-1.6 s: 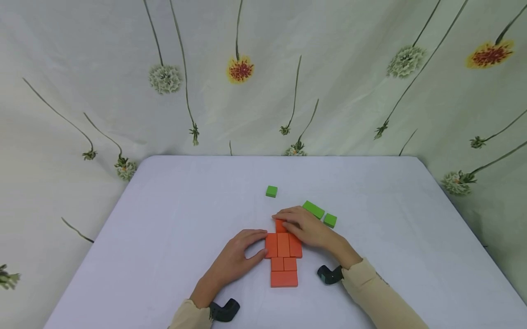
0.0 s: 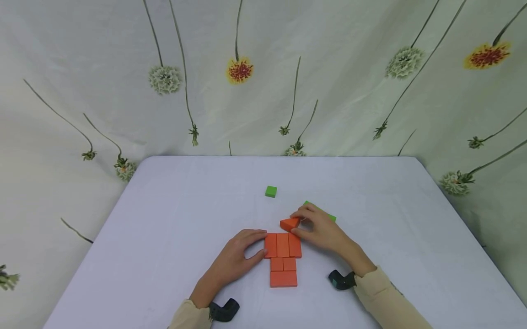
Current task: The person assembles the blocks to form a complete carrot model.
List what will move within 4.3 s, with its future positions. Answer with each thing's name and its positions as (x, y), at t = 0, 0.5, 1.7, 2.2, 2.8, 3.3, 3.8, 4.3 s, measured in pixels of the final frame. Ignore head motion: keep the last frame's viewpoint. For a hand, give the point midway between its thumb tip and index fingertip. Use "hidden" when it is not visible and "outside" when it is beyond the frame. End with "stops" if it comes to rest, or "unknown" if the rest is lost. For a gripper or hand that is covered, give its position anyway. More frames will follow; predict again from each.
orange triangular block: (289, 224) (291, 226) (288, 259) (286, 278) (285, 290) stops
right hand: (281, 225) (281, 229) (278, 261) (273, 280) (273, 292) (272, 294) (272, 293) (278, 262)

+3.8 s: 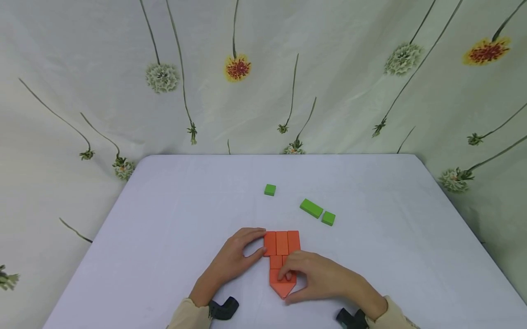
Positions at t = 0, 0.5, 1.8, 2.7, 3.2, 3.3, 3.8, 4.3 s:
long green rectangular block: (311, 208) (311, 208) (311, 208) (301, 208) (288, 219) (287, 220) (280, 225) (281, 226)
right hand: (271, 291) (277, 260) (305, 208) (293, 210) (280, 219) (279, 220) (273, 225) (274, 225)

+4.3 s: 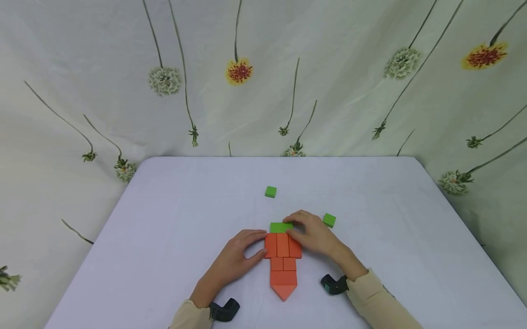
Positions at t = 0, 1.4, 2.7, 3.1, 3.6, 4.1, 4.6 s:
small green square block: (329, 220) (329, 220) (314, 214) (304, 214) (297, 217) stops
right hand: (275, 227) (312, 217) (302, 214) (291, 213) (284, 217) (283, 218) (283, 213)

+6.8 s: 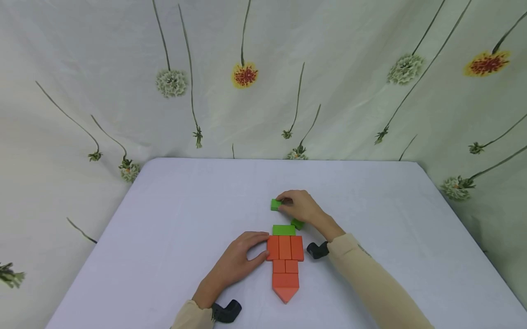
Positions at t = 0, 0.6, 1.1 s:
small green square block: (276, 205) (273, 215) (270, 221)
right hand: (268, 205) (265, 214) (261, 220)

